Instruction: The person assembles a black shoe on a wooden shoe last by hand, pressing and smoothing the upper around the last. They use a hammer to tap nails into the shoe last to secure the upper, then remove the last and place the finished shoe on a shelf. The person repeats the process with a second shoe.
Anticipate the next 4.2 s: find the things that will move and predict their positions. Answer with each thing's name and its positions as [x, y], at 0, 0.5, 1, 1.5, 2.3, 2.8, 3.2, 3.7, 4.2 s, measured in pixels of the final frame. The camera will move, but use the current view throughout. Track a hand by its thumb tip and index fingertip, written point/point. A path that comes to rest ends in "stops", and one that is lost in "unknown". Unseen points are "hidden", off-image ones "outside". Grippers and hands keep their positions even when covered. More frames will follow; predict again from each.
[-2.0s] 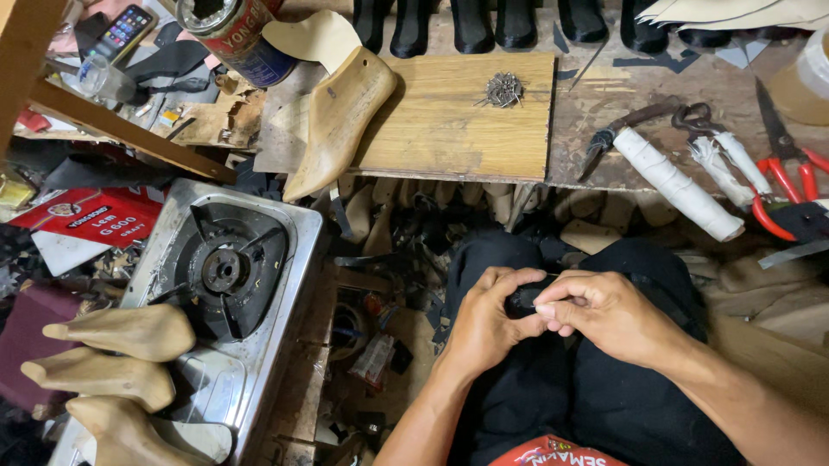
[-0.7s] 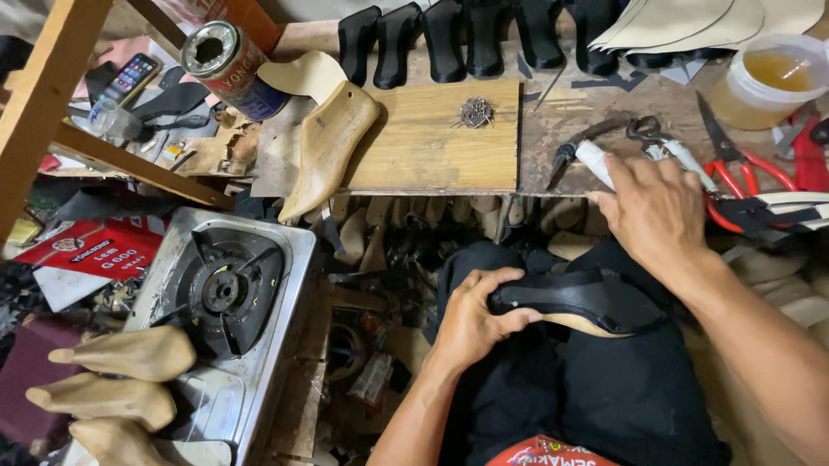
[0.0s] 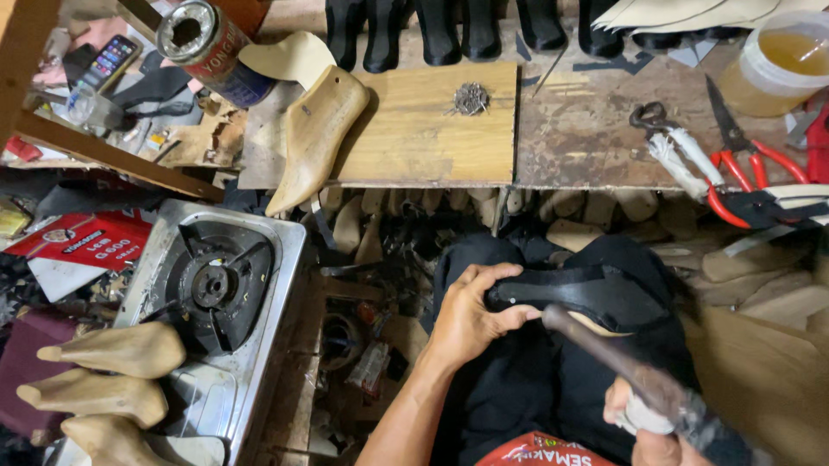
wooden shoe last with black sole: [579, 298] [576, 296] [577, 303] [577, 304] [584, 376] [583, 373] [576, 356] [571, 347] [574, 346]
hammer with white-wrapped handle: [648, 401] [580, 350] [610, 159] [622, 167] stops
left hand: [531, 317]/[515, 269] [529, 316]/[513, 269] [529, 321]/[513, 276] [525, 348]/[494, 322] [580, 387]/[575, 342] [574, 379]/[576, 339] [571, 337]/[567, 318] [570, 311]/[568, 302] [571, 311]/[571, 302]
right hand: [628, 410]/[613, 377] [593, 375]/[589, 344] [618, 188]/[613, 152] [644, 327]/[646, 278] [593, 403]/[616, 340] [590, 398]/[610, 335] [598, 290]/[597, 264] [497, 111]/[488, 96] [514, 116]/[503, 108]

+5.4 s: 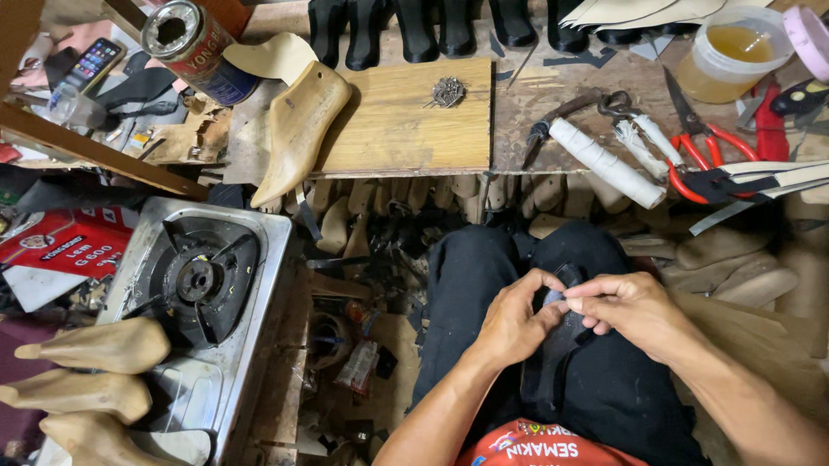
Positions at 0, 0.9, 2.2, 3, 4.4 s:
hammer with white-wrapped handle: [593, 155] [582, 145] [634, 363] [624, 335] [637, 345]
right hand: [579, 303]/[570, 296] [585, 165]/[582, 129] [626, 382]/[633, 360] [621, 364]/[631, 327] [625, 368]/[631, 333]

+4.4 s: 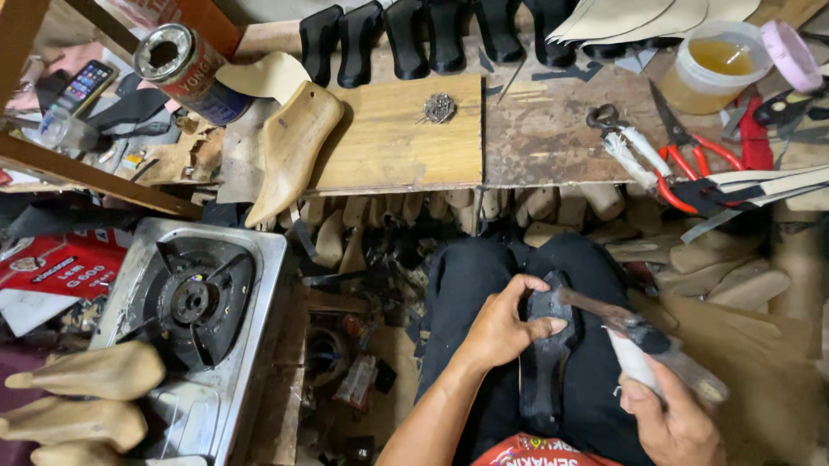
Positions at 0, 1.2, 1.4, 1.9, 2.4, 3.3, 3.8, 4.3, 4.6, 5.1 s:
wooden shoe last with black sole: [547, 352] [542, 328] [574, 293] [631, 284] [654, 288] [571, 300] [567, 296] [526, 278] [524, 277] [556, 281]
hammer with white-wrapped handle: [635, 355] [573, 166] stops
left hand: [564, 324]/[545, 290] [477, 295]/[462, 247] [437, 260]/[419, 212] unknown
right hand: [625, 378]/[629, 343] [590, 328]/[580, 299] [611, 329]/[610, 292] [594, 318]/[597, 287] outside unknown

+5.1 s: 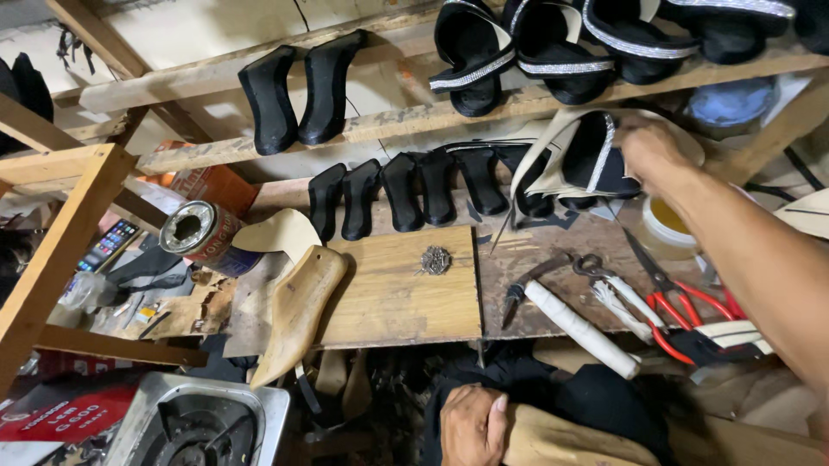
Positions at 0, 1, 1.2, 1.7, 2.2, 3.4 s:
wooden shoe last with black sole: [570, 441] [589, 455] outside outside outside outside
black shoe upper with rhinestone trim and cream lining: [583, 155] [466, 443] outside outside outside outside
left hand: [502, 399]/[501, 401] [420, 407]/[426, 390] [461, 419]/[465, 407] outside/[589, 432] outside/[608, 450] [603, 450]/[613, 449]
right hand: [612, 138]/[602, 129] [577, 434]/[559, 392] outside/[547, 419] outside outside outside

